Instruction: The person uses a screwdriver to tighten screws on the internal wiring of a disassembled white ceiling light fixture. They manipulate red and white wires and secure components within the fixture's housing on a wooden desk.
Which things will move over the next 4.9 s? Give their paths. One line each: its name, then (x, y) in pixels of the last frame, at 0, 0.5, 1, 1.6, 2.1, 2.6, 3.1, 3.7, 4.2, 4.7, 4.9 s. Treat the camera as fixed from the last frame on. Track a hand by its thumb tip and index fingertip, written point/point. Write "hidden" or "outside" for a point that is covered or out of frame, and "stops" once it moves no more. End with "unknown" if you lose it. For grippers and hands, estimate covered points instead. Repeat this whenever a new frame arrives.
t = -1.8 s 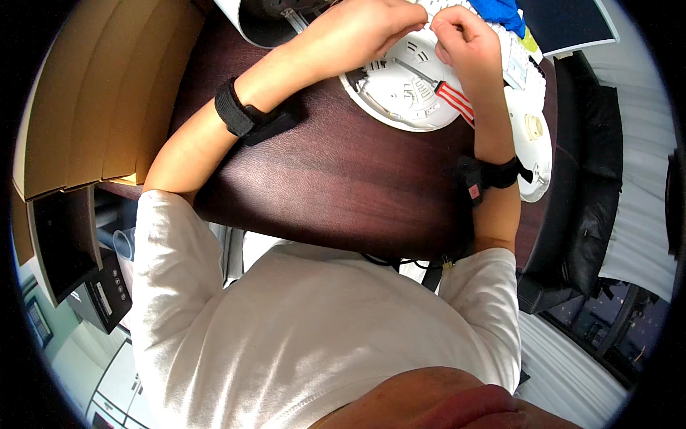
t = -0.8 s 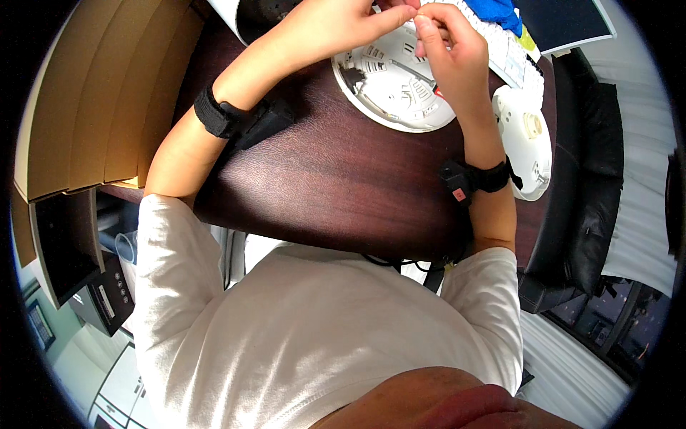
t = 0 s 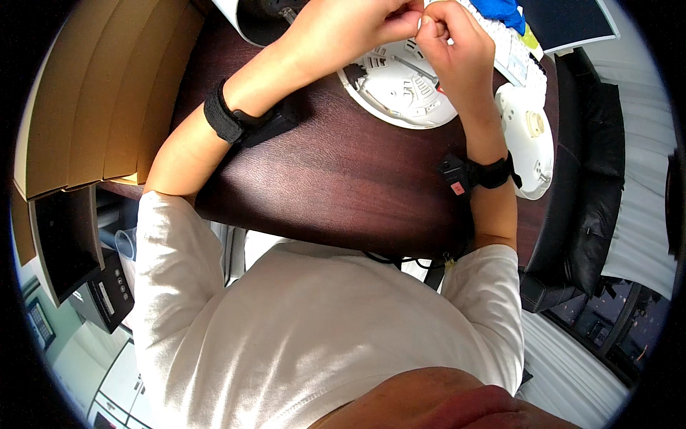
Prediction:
small metal screw: hidden hidden hidden hidden hidden hidden (433, 7) (419, 4) (418, 6) stops
left hand: (421, 20)/(409, 11) (416, 9)/(411, 1) (418, 18)/(416, 9) (414, 6)/(407, 3) outside outside outside (417, 12)/(409, 2) (417, 13)/(410, 7) (414, 13)/(403, 7) (413, 19)/(405, 8)
right hand: (421, 19)/(427, 17) (422, 16)/(425, 10) (426, 19)/(421, 17) (424, 34)/(421, 34) (388, 62)/(388, 54) (389, 58)/(392, 57) (433, 15)/(431, 11) (422, 13)/(429, 12) (418, 15)/(418, 14) (422, 15)/(426, 14) (418, 17)/(421, 17)

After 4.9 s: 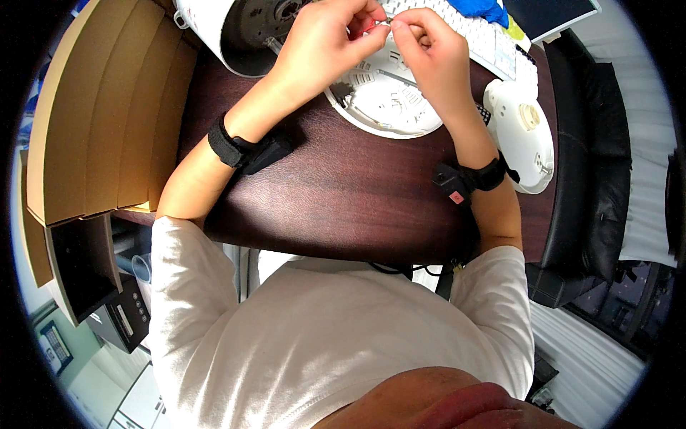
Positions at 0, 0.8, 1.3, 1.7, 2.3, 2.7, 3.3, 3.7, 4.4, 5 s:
left hand: (386, 31)/(378, 22) (385, 40)/(382, 25) stops
right hand: (392, 28)/(395, 28) (389, 34)/(392, 40) (382, 34)/(385, 45) (378, 34)/(381, 45) (380, 36)/(381, 45) (384, 38)/(387, 43) (390, 36)/(391, 41) (384, 32)/(387, 42) stops

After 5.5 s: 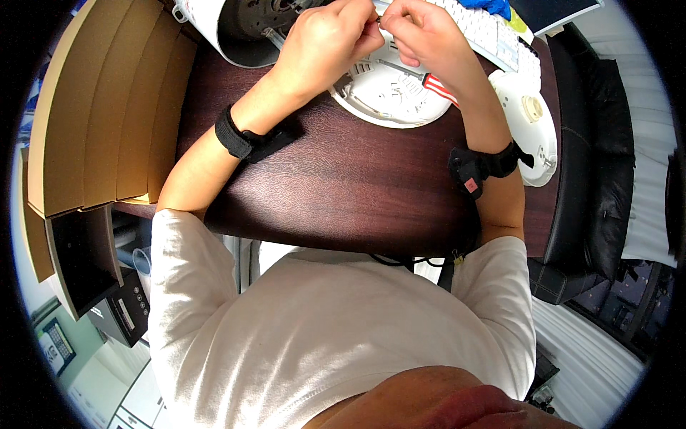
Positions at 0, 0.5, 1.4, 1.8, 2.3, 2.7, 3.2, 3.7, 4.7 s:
screwdriver with stars-and-stripes handle: (432, 83) (432, 83) (432, 83) (432, 83) (432, 83) (432, 83) (432, 83) (434, 80) (408, 106)
small metal screw: (378, 20) (386, 24) (387, 14) (386, 16) (388, 12) (389, 15) (369, 81) (353, 86) (347, 69)
left hand: (376, 30)/(368, 20) (384, 31)/(380, 18) (381, 23)/(380, 10) (380, 21)/(379, 12) (383, 20)/(378, 14) (386, 24)/(376, 22) (366, 80)/(362, 73) (351, 81)/(347, 73) (342, 74)/(336, 62)
right hand: (380, 25)/(381, 35) (387, 18)/(401, 40) (395, 12)/(388, 30) (392, 14)/(379, 29) (393, 9)/(386, 15) (417, 19)/(410, 21) (443, 87)/(448, 85) (459, 105)/(472, 93) (436, 135)/(445, 127)

